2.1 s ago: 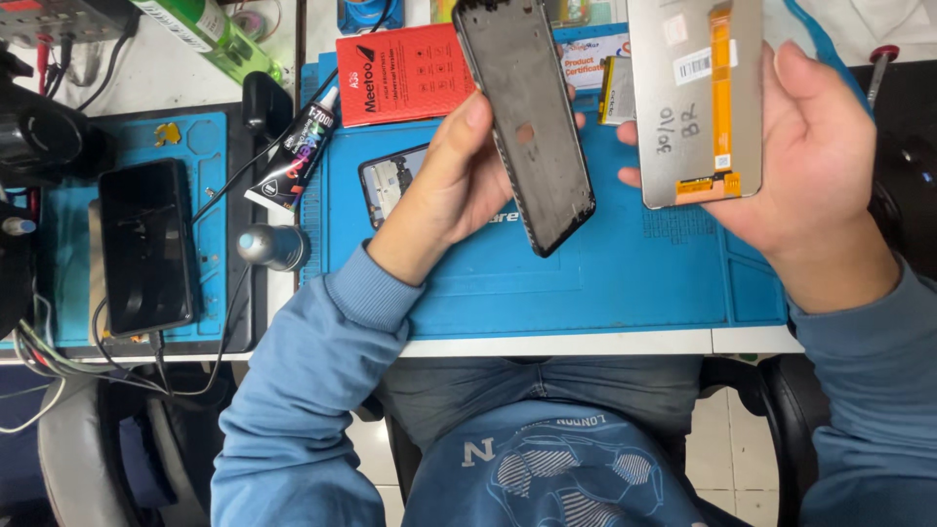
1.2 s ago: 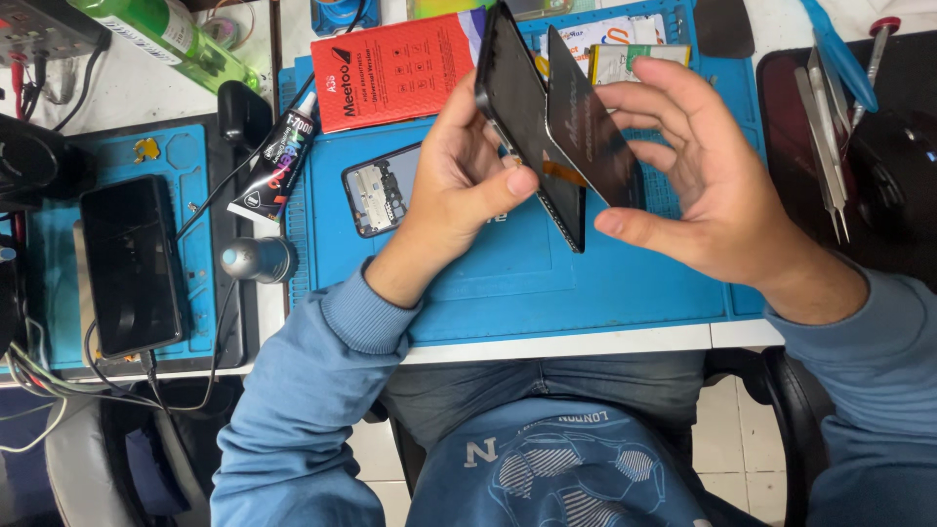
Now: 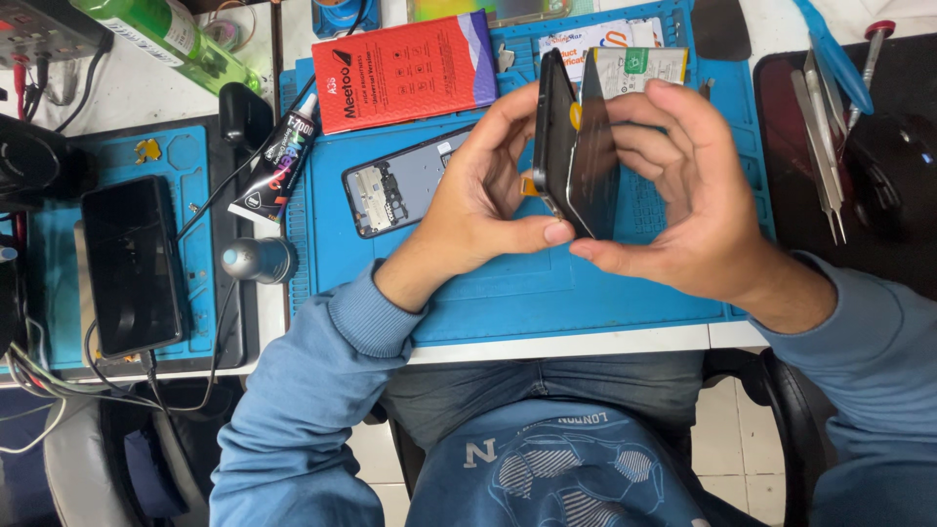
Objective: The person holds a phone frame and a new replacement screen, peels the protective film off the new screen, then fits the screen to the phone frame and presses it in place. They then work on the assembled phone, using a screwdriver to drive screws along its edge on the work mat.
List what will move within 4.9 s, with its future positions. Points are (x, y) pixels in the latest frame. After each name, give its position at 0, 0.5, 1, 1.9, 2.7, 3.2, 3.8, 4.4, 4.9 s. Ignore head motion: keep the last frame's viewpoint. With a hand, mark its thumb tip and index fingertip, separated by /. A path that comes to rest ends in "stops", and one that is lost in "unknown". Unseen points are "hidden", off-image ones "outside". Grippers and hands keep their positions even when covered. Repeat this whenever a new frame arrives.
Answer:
black phone frame: (552, 135) (590, 214) (584, 201) (607, 146) (572, 213) (575, 221) (577, 224) (609, 308) (622, 321)
replacement phone screen: (591, 146) (613, 232) (604, 214) (665, 130) (600, 214) (601, 220) (602, 223) (632, 306) (648, 319)
left hand: (564, 235)/(549, 94) (540, 176)/(595, 162) (567, 259)/(599, 184) (600, 271)/(555, 103) (591, 304)/(586, 141) (593, 319)/(585, 149) (599, 319)/(586, 150) (619, 393)/(577, 242) (624, 410)/(578, 250)
right hand: (585, 259)/(657, 94) (609, 277)/(610, 311) (613, 220)/(584, 290) (602, 238)/(693, 59) (595, 299)/(613, 196) (598, 308)/(603, 214) (602, 310)/(603, 222) (654, 377)/(599, 313) (657, 391)/(598, 323)

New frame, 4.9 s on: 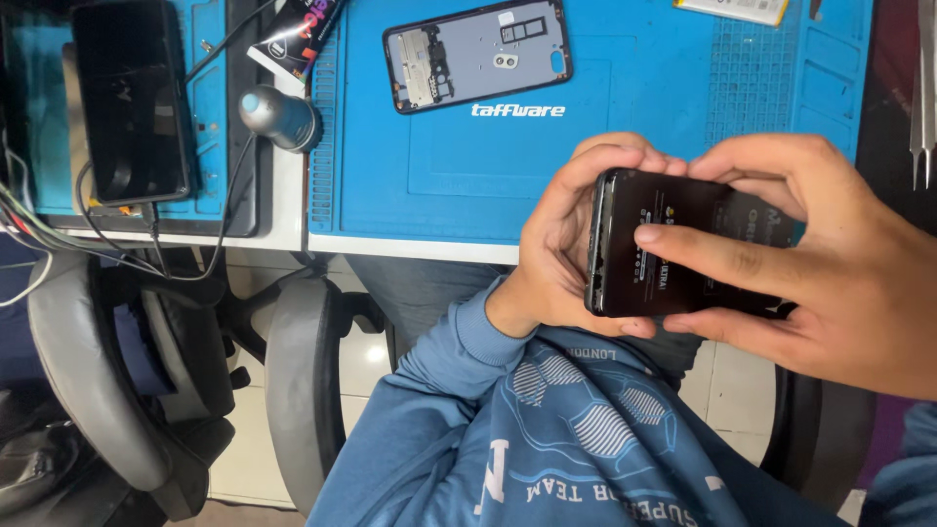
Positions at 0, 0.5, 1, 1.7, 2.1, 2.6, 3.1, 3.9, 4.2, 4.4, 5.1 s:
black phone frame: (666, 244) (667, 248) (665, 247) (663, 254) (662, 257) (663, 264) (676, 252) (685, 237) (684, 237) (677, 208) (599, 104)
replacement phone screen: (695, 244) (695, 247) (689, 247) (687, 253) (685, 256) (686, 263) (701, 252) (705, 237) (699, 237) (688, 208) (603, 101)
left hand: (649, 335)/(634, 162) (652, 341)/(638, 154) (651, 342)/(635, 155) (651, 351)/(635, 164) (649, 356)/(637, 167) (637, 364)/(632, 176) (651, 351)/(650, 165) (658, 327)/(647, 161) (660, 323)/(646, 156) (639, 266)/(631, 143) (497, 149)/(464, 57)
right hand: (683, 322)/(645, 240) (683, 329)/(648, 242) (680, 326)/(641, 241) (680, 333)/(639, 252) (675, 333)/(633, 256) (670, 337)/(630, 264) (685, 323)/(638, 253) (690, 307)/(642, 240) (682, 303)/(636, 238) (690, 271)/(630, 221) (760, 83)/(741, 18)

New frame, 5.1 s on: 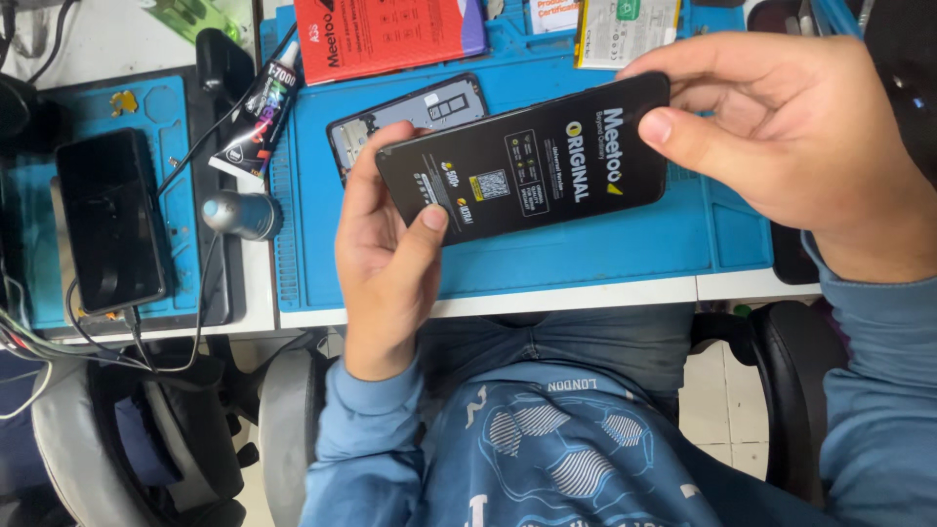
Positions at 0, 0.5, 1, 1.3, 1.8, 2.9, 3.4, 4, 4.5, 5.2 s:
black phone frame: (524, 161) (539, 57) (519, 28) (532, 41) (546, 47) (505, 81) (531, 129) (580, 193) (588, 206) (551, 127)
replacement phone screen: (527, 158) (539, 57) (519, 28) (532, 41) (546, 47) (505, 81) (531, 129) (580, 193) (585, 214) (551, 127)
left hand: (441, 213)/(402, 136) (418, 95)/outside (553, 132)/(511, 38) (551, 141)/(505, 36) (554, 146)/(512, 39) (498, 62)/(452, 11) (542, 100)/(512, 55) (596, 200)/(581, 125) (594, 184)/(607, 160) (393, 36)/(536, 55)
right hand: (657, 126)/(630, 74) (684, 45)/outside (637, 111)/(634, 70) (630, 122)/(617, 81) (633, 129)/(621, 87) (598, 183)/(599, 157) (603, 195)/(621, 213) (646, 130)/(643, 132) (619, 183)/(642, 173) (683, 132)/(695, 16)

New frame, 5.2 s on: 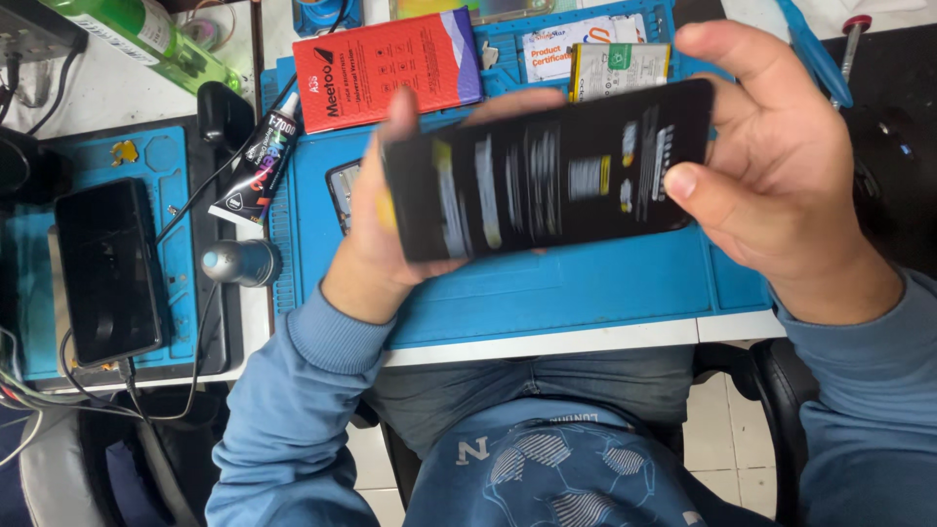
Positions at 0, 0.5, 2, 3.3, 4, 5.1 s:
black phone frame: (548, 171) (467, 141) (495, 161) (547, 191) (587, 230) (588, 220)
replacement phone screen: (548, 171) (467, 141) (495, 161) (547, 191) (587, 230) (588, 220)
left hand: (392, 90)/(531, 101) (481, 131)/(424, 80) (519, 147)/(465, 92) (570, 198)/(528, 119) (605, 254)/(596, 170) (599, 243)/(581, 168)
right hand: (678, 176)/(685, 67) (585, 229)/(593, 188) (581, 246)/(593, 241) (600, 184)/(641, 211) (624, 176)/(627, 150) (609, 177)/(600, 162)

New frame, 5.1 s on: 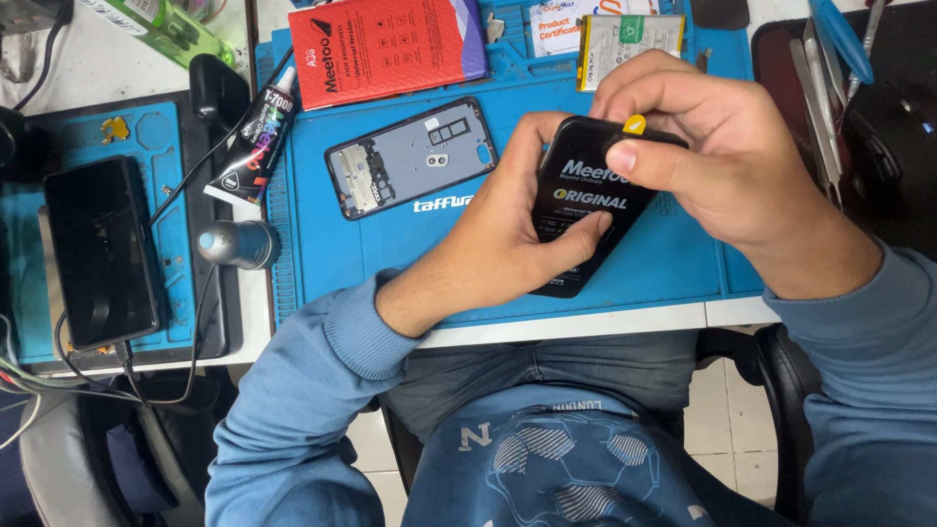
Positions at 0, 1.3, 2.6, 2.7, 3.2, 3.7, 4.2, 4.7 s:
black phone frame: (594, 202) (605, 86) (578, 166) (581, 168) (582, 162) stops
left hand: (605, 225)/(588, 147) (469, 87)/(500, 63) (524, 144)/(526, 124) (529, 149)/(531, 128) (536, 150)/(535, 127) (529, 151)/(532, 126) (525, 143)/(512, 129) (530, 149)/(516, 133)
right hand: (617, 156)/(608, 141) (656, 115)/(623, 119) (598, 170)/(607, 155) (587, 172)/(610, 146) (573, 161)/(562, 145) (584, 165)/(558, 144) (575, 209)/(549, 135) (595, 212)/(558, 144)

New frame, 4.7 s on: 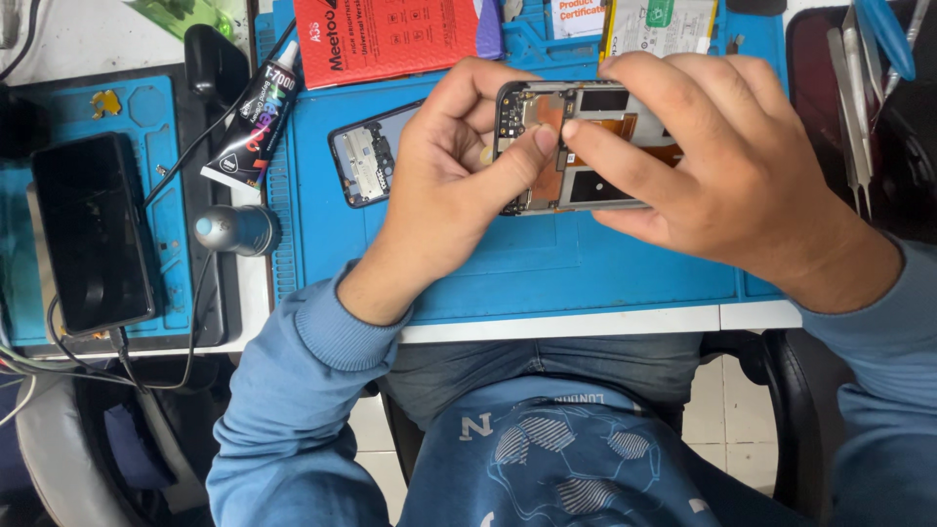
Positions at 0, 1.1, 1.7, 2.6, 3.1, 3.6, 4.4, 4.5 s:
black phone frame: (600, 148) (586, 134) (580, 134) (562, 140) (565, 140) (512, 77) (532, 65) (531, 63)
left hand: (546, 138)/(532, 120) (534, 113)/(508, 90) (538, 114)/(516, 90) (532, 117)/(513, 92) (531, 104)/(511, 79) (450, 41)/(448, 21) (469, 31)/(455, 8) (466, 31)/(451, 8)
right hand: (608, 205)/(576, 133) (628, 221)/(599, 116) (610, 193)/(572, 123) (596, 192)/(533, 125) (596, 219)/(546, 118) outside outside outside

